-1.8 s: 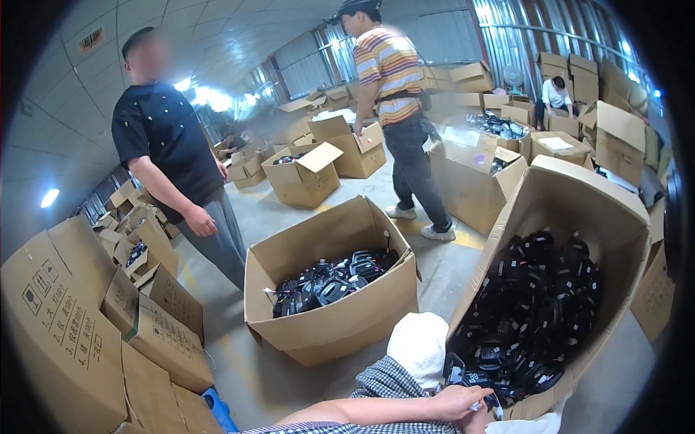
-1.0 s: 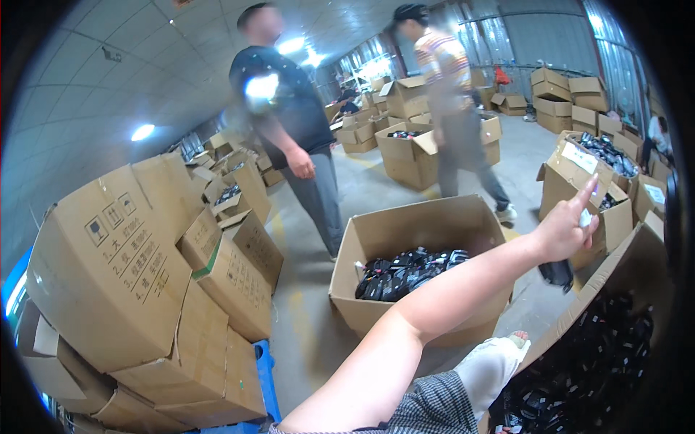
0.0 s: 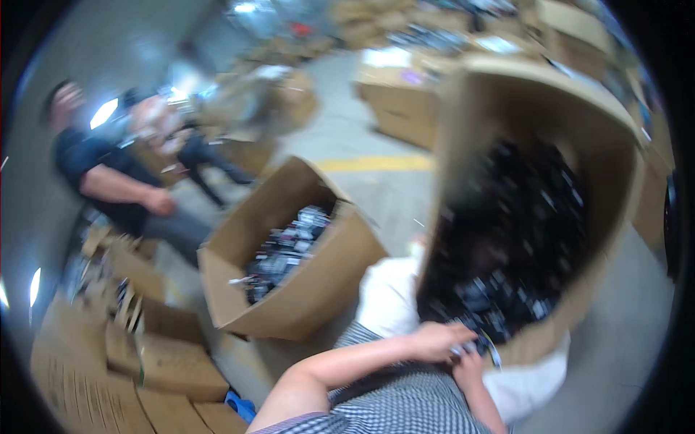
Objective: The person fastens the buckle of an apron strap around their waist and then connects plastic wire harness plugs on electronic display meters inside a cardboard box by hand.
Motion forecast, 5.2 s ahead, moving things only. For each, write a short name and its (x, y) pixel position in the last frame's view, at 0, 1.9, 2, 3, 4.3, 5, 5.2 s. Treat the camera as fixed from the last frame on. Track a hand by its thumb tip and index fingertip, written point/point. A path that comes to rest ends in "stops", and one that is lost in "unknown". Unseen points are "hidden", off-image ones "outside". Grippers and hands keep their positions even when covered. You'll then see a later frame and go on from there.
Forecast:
black display meter with wire harness and white plugs: hidden (442, 320) (444, 318) (465, 324) (416, 313) hidden hidden
left hand: (454, 355)/(475, 336) (431, 349)/(434, 341) (430, 346)/(433, 338) (442, 352)/(443, 351) (354, 286)/(359, 298) (312, 243)/(305, 243) (314, 242)/(307, 241)
right hand: (455, 358)/(454, 349) (490, 294)/(485, 295) (485, 293)/(481, 296) (469, 357)/(472, 355) (527, 284)/(527, 284) (487, 323)/(482, 327) (486, 322)/(481, 326)

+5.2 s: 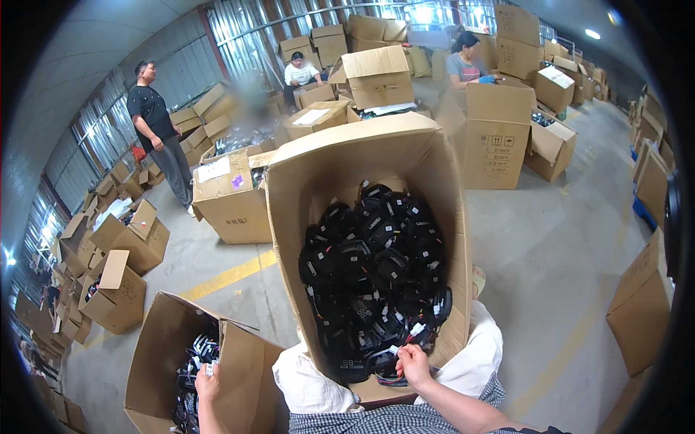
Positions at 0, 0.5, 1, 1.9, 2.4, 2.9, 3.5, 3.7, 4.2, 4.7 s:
black display meter with wire harness and white plugs: (387, 366) (365, 370) (394, 373) (379, 370) (367, 367) (365, 373) (378, 360) (385, 364) (379, 369) (379, 370)
left hand: (216, 366)/(210, 368) (353, 364)/(342, 338) (368, 351)/(370, 336) (392, 397)/(395, 391) (369, 394)/(371, 387) (372, 386)/(369, 379) (386, 387)/(386, 372) (391, 392)/(390, 385) (385, 396)/(382, 394) (387, 405)/(384, 392)
right hand: (400, 349)/(398, 355) (373, 367)/(371, 368) (398, 365)/(395, 368) (398, 393)/(401, 396) (382, 358)/(385, 365) (367, 327)/(366, 328) (384, 398)/(384, 396) (390, 407)/(388, 404) (400, 389)/(404, 389) (402, 379)/(404, 381)

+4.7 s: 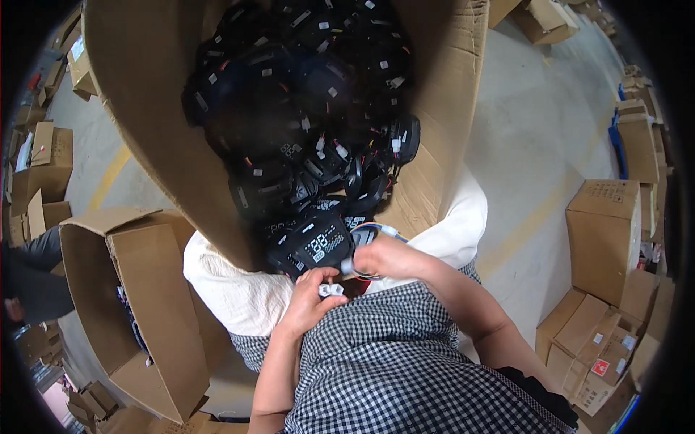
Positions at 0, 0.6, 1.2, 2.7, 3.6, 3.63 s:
black display meter with wire harness and white plugs: (320, 245) (341, 224) (331, 266) (110, 320) hidden hidden
black display meter with wire harness and white plugs: hidden hidden hidden (363, 225) (329, 265) (328, 263)
left hand: (340, 296)/(332, 277) (297, 258)/(297, 256) (294, 237)/(284, 219) (76, 324)/(65, 316) (288, 211)/(294, 198) (293, 211)/(298, 199)
right hand: (355, 258)/(357, 259) (376, 242)/(374, 241) (340, 219)/(342, 223) (380, 184)/(377, 190) (356, 249)/(357, 251) (357, 243)/(358, 246)

